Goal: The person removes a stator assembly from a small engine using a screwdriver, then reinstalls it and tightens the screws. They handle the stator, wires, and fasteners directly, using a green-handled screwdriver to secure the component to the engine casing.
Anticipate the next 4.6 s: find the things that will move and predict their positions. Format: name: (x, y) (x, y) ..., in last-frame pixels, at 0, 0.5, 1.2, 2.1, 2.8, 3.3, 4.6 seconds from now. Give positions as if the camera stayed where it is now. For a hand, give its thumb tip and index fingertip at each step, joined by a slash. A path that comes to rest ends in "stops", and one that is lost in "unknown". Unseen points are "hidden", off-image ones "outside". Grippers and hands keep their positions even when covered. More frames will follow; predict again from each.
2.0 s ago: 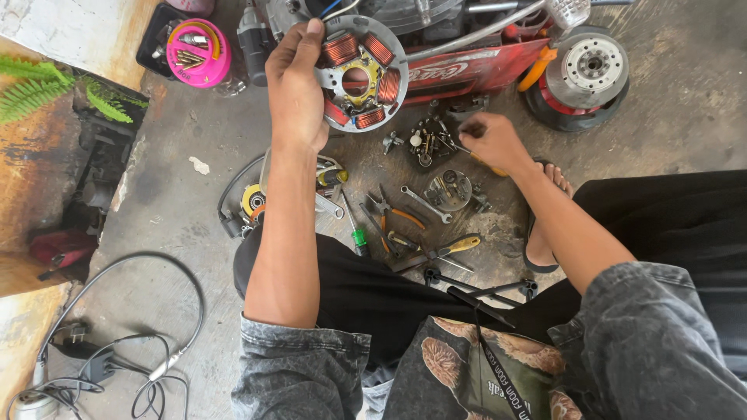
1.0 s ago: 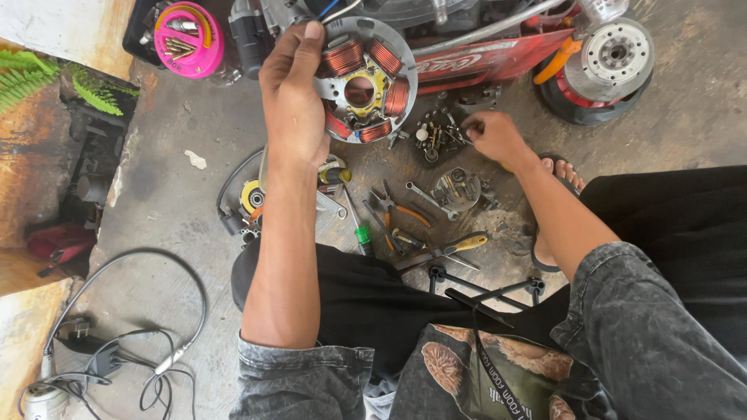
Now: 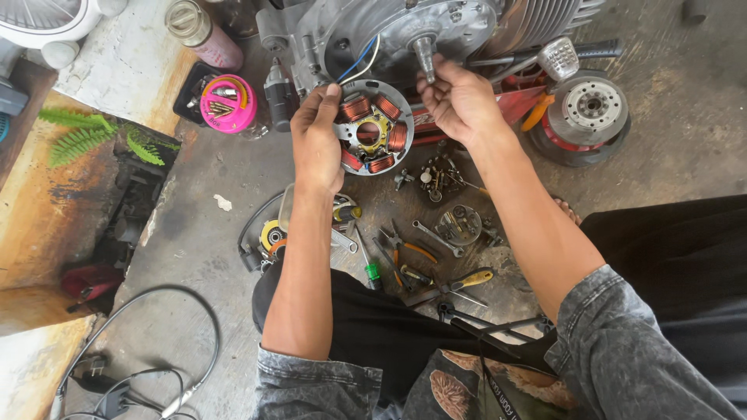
stator plate with copper coils and wires: (368, 128) (366, 127) (367, 128) (369, 130) (381, 134) (380, 134) (398, 142)
left hand: (333, 87)/(347, 104) (332, 87)/(346, 103) (333, 88)/(346, 104) (335, 92)/(351, 102) (346, 94)/(359, 108) (345, 95)/(359, 107) (366, 101)/(378, 116)
right hand: (436, 64)/(430, 61) (432, 60)/(426, 57) (463, 167)/(463, 167) (459, 164)/(454, 160) (479, 29)/(459, 33) (456, 12)/(454, 27) (458, 9)/(460, 12)

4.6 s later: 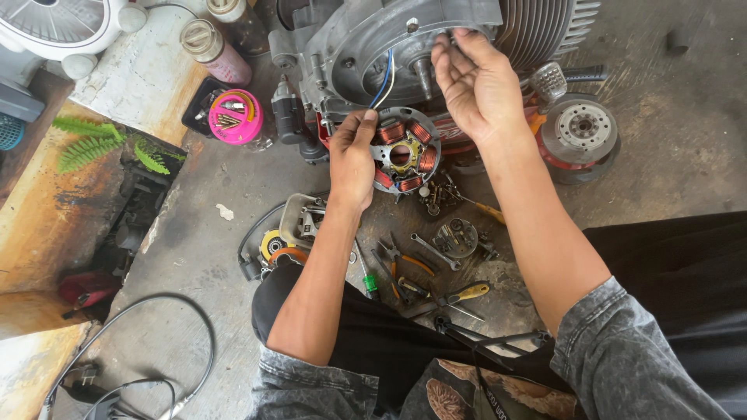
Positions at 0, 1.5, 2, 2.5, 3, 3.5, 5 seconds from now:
stator plate with copper coils and wires: (399, 152) (414, 154) (439, 147) (459, 136) (472, 121) (476, 101) (427, 87)
left hand: (370, 113)/(381, 127) (380, 117)/(394, 123) (398, 115)/(406, 108) (400, 95)/(413, 95) (383, 82)/(395, 75) (385, 81)/(408, 77) (388, 95)/(387, 74)
right hand: (456, 33)/(458, 35) (461, 94)/(454, 90) (442, 152)/(457, 143) (462, 132)/(470, 121) (478, 116)/(484, 107) (493, 98)/(493, 79) (446, 89)/(445, 71)

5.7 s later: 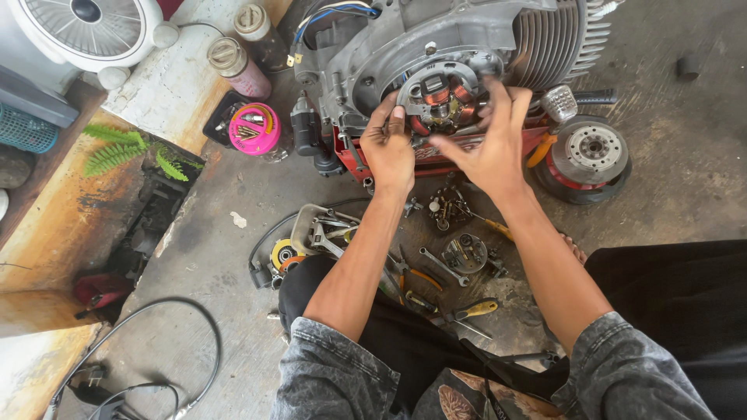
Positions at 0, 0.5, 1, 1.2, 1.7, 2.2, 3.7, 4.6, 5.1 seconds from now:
stator plate with copper coils and wires: (440, 98) (443, 94) (443, 91) (441, 92) (439, 92) (440, 91) (463, 93) (435, 110) (435, 110)
left hand: (398, 109)/(398, 93) (402, 106)/(401, 90) (407, 122)/(391, 105) (389, 116)/(378, 115) (401, 100)/(371, 108) (387, 106)/(378, 102) (434, 111)/(437, 71) (361, 129)/(396, 93) (389, 117)/(391, 95)
right hand: (431, 139)/(486, 81) (432, 132)/(474, 74) (439, 118)/(478, 71) (435, 113)/(476, 71) (435, 106)/(474, 71) (440, 107)/(475, 70) (474, 120)/(500, 76) (454, 116)/(471, 85) (453, 117)/(470, 83)

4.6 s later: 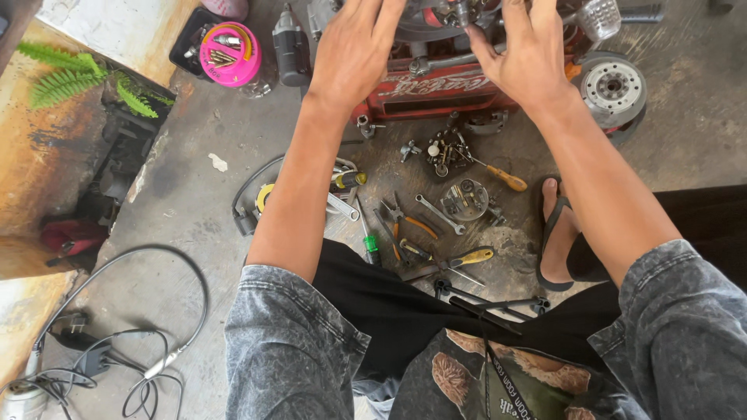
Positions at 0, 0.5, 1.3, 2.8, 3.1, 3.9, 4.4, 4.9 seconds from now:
stator plate with copper coils and wires: (449, 12) (450, 10) (449, 12) outside stops
left hand: (357, 37)/outside (393, 20)/outside (374, 19)/outside (438, 8)/outside (446, 1)/outside (439, 4)/outside outside outside
right hand: (470, 24)/outside (468, 26)/outside (467, 30)/outside (464, 24)/(482, 17) (465, 23)/(480, 8) (458, 24)/(473, 10) stops

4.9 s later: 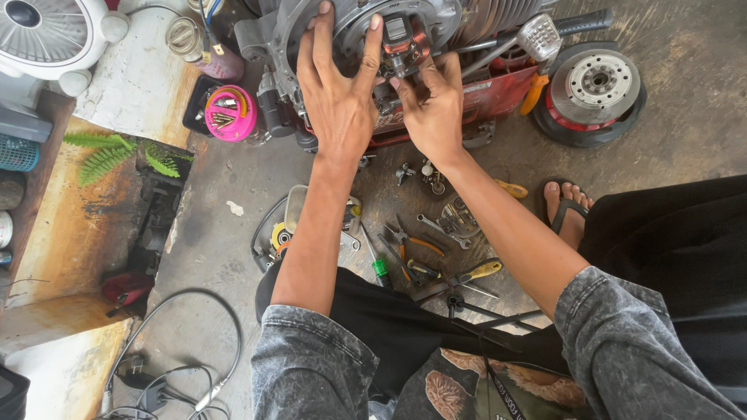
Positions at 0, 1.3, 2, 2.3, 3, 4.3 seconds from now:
right hand: (396, 78)/(405, 65) (425, 25)/(431, 11) (414, 11)/(418, 10) stops

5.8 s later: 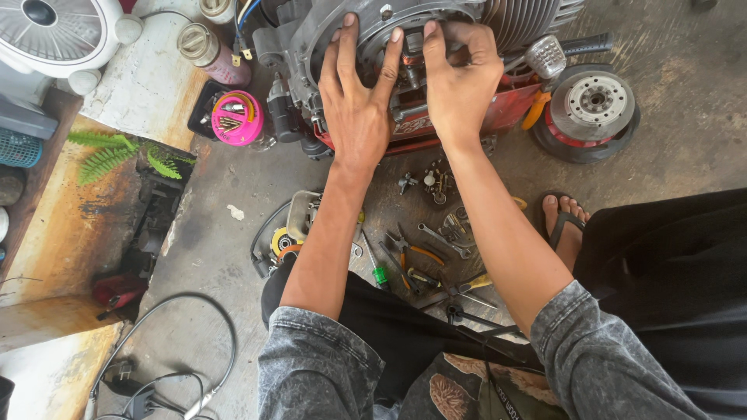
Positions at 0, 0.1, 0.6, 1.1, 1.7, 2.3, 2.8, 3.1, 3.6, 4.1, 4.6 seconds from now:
stator plate with copper coils and wires: (411, 58) (412, 58) (414, 56) (415, 60) (414, 62) (409, 85) hidden hidden hidden (409, 60) (409, 60)
green-handled screwdriver: (377, 268) (377, 268) (377, 268) (377, 268) (377, 268) (377, 268) (377, 268) (377, 268) (380, 276) (406, 265) (468, 168)
left hand: (364, 68)/(396, 32) (364, 67)/(396, 33) (382, 72)/(398, 34) (407, 79)/(400, 38) (404, 86)/(400, 46) (402, 94)/(389, 63) (396, 125)/(389, 114) (353, 184)/(340, 160) (312, 227)/(297, 200) (388, 214)/(381, 199) (460, 118)/(469, 115)
right hand: (433, 26)/(433, 35) (434, 22)/(441, 30) (516, 61)/(494, 62) (448, 85)/(439, 73) (457, 97)/(449, 86) (489, 140)/(478, 143) (417, 207)/(414, 206) (383, 244)/(381, 240) (370, 293)/(372, 281) (400, 278)/(398, 274) (474, 201)/(469, 167)

